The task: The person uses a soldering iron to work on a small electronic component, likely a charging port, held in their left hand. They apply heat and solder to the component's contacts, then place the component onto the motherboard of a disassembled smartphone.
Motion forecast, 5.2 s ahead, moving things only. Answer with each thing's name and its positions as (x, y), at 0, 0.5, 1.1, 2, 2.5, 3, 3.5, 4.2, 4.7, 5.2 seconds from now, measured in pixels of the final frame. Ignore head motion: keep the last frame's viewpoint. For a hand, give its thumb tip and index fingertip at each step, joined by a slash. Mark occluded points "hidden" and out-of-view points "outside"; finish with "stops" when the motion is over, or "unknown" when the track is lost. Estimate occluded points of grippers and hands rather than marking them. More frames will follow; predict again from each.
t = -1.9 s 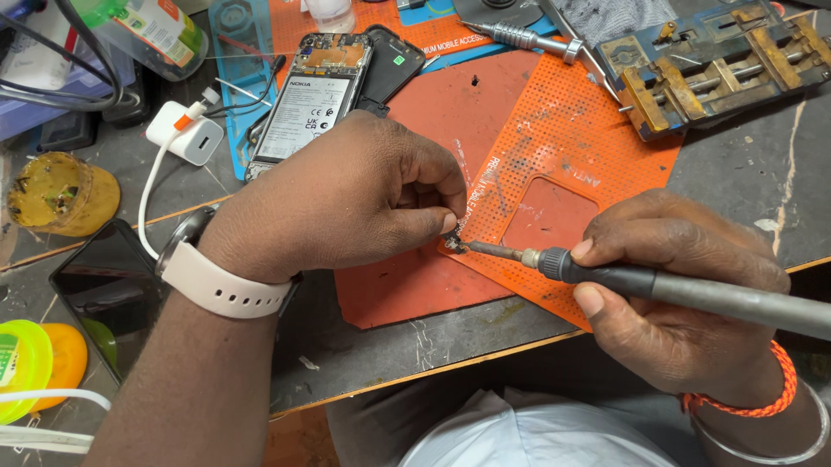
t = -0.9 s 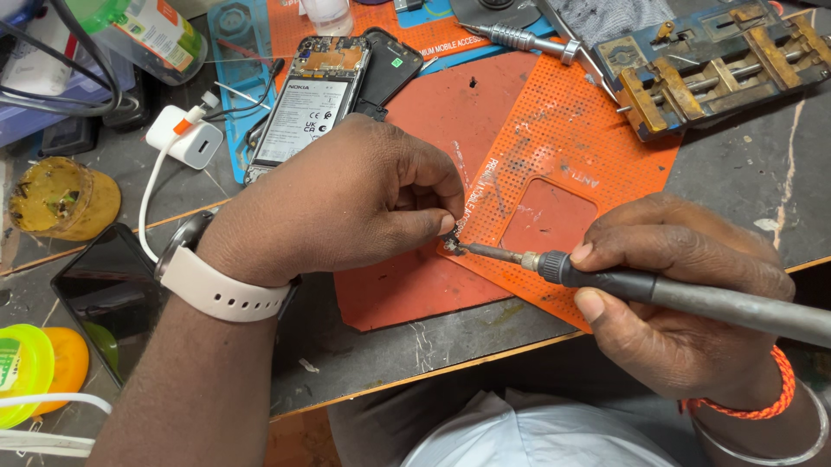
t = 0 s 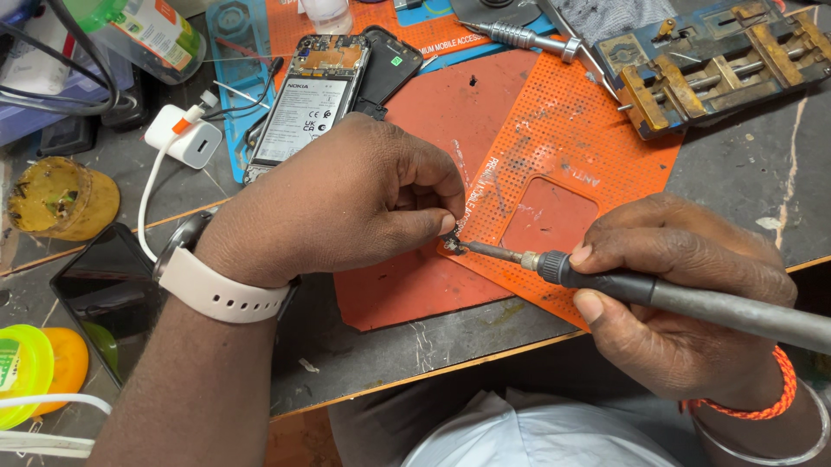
grey and black soldering iron: (652, 289) (652, 287) (657, 289) (657, 278) (657, 278) (657, 276) (706, 268) (688, 257) (721, 280) (650, 274)
left hand: (439, 226)/(450, 215) (441, 226)/(453, 214) (440, 226)/(452, 215) (439, 225)/(452, 212) (436, 225)/(452, 214) (438, 227)/(452, 214) (435, 247)/(447, 220) (434, 253)/(441, 230) (425, 257)/(433, 232) (428, 256)/(437, 232)
right hand: (579, 285)/(587, 249) (581, 284)/(588, 249) (588, 283)/(596, 250) (591, 281)/(599, 244) (592, 282)/(598, 247) (594, 281)/(599, 248) (632, 267)/(647, 241) (624, 261)/(636, 226) (636, 280)/(659, 226) (586, 279)/(592, 237)

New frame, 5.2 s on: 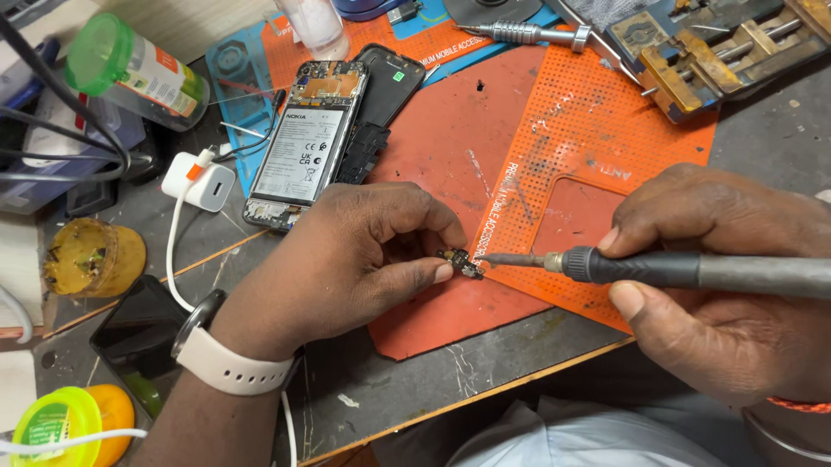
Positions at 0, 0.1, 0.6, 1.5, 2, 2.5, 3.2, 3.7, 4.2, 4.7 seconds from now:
grey and black soldering iron: (699, 271) (697, 277) (698, 298) (694, 315) (690, 312) (690, 314) (692, 312) (691, 312) (688, 311) (684, 312)
right hand: (624, 282)/(627, 235) (621, 285)/(625, 242) (620, 296)/(623, 255) (611, 305)/(618, 268) stops

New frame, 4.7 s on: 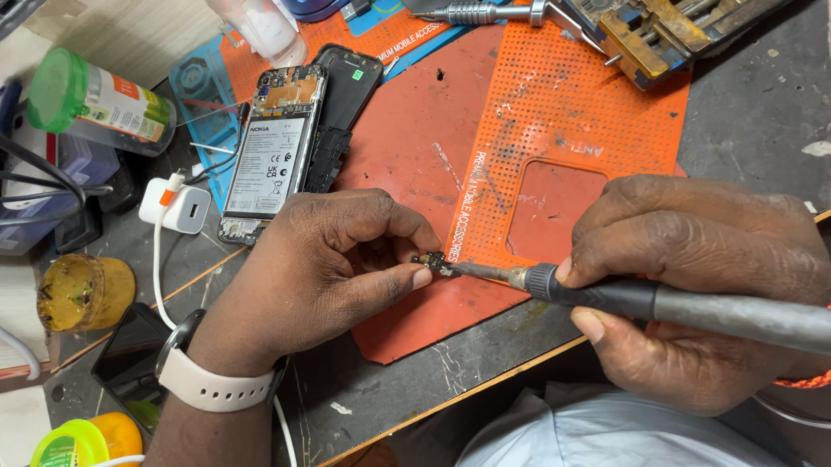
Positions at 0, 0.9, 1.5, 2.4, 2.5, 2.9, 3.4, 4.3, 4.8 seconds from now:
grey and black soldering iron: (654, 302) (658, 302) (669, 313) (653, 314) (663, 314) (657, 313) (656, 314) (652, 328) (671, 315)
right hand: (578, 301)/(579, 259) (577, 299)/(578, 258) (578, 309)/(579, 266) (581, 308)/(576, 271) (580, 308)/(578, 269) (576, 312)/(577, 270) (578, 312)/(575, 274) (584, 319)/(577, 283) (584, 310)/(584, 270)

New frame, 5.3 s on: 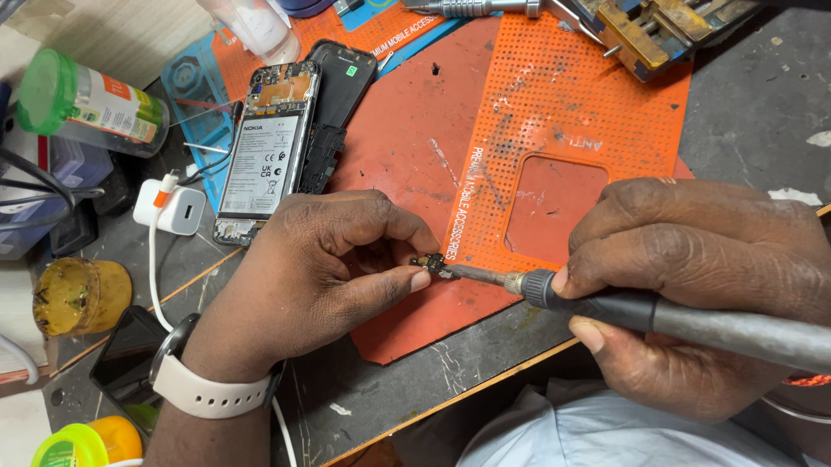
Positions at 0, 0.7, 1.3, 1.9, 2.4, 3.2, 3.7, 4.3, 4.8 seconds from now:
grey and black soldering iron: (654, 315) (681, 303) (667, 307) (666, 307) (673, 322) (673, 326) (677, 308) (665, 312) (660, 314)
right hand: (577, 308)/(570, 268) (594, 301)/(580, 269) (587, 297)/(581, 271) (590, 300)/(578, 265) (587, 313)/(578, 274) (592, 321)/(583, 277) (592, 305)/(590, 262) (584, 307)/(581, 266) (581, 310)/(578, 270)

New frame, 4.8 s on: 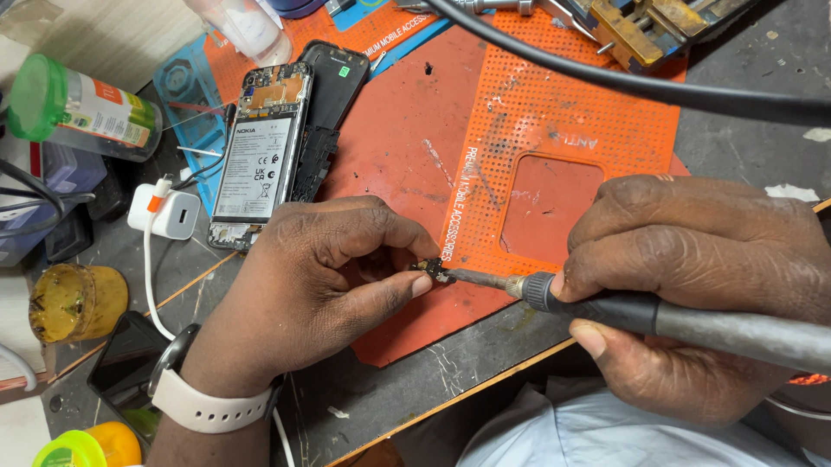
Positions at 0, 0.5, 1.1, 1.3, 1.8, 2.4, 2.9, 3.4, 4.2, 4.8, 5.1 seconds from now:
grey and black soldering iron: (656, 317) (660, 316) (663, 319) (664, 321) (663, 322) (660, 316) (659, 318) (661, 326) (663, 325) (655, 328) (729, 247)
right hand: (577, 314)/(573, 273) (582, 312)/(572, 273) (581, 316)/(573, 273) (581, 315)/(571, 276) (582, 317)/(572, 278) (579, 312)/(575, 272) (580, 311)/(571, 272) (579, 315)/(570, 275) (578, 316)/(568, 278) (579, 326)/(574, 281) (625, 226)/(678, 198)

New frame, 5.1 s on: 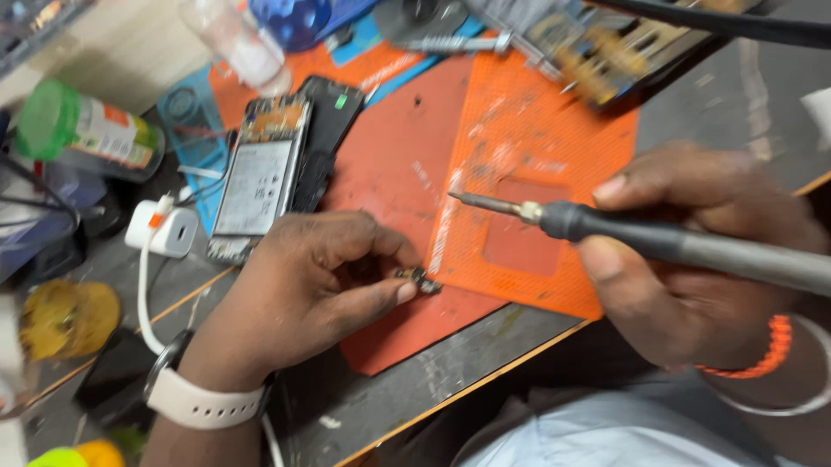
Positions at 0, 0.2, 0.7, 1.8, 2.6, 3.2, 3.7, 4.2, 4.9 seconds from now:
grey and black soldering iron: (679, 245) (784, 127) outside outside outside outside outside outside outside
small charging port circuit board: (419, 279) (411, 273) (405, 264) (402, 262) (411, 262) stops
left hand: (406, 289)/(408, 266) (398, 284)/(403, 263) (391, 273)/(401, 253) (391, 272)/(402, 247) (397, 274)/(408, 245) (405, 271)/(408, 247) stops
right hand: (593, 230)/(635, 205) (700, 115)/(742, 106) outside outside outside outside outside outside outside

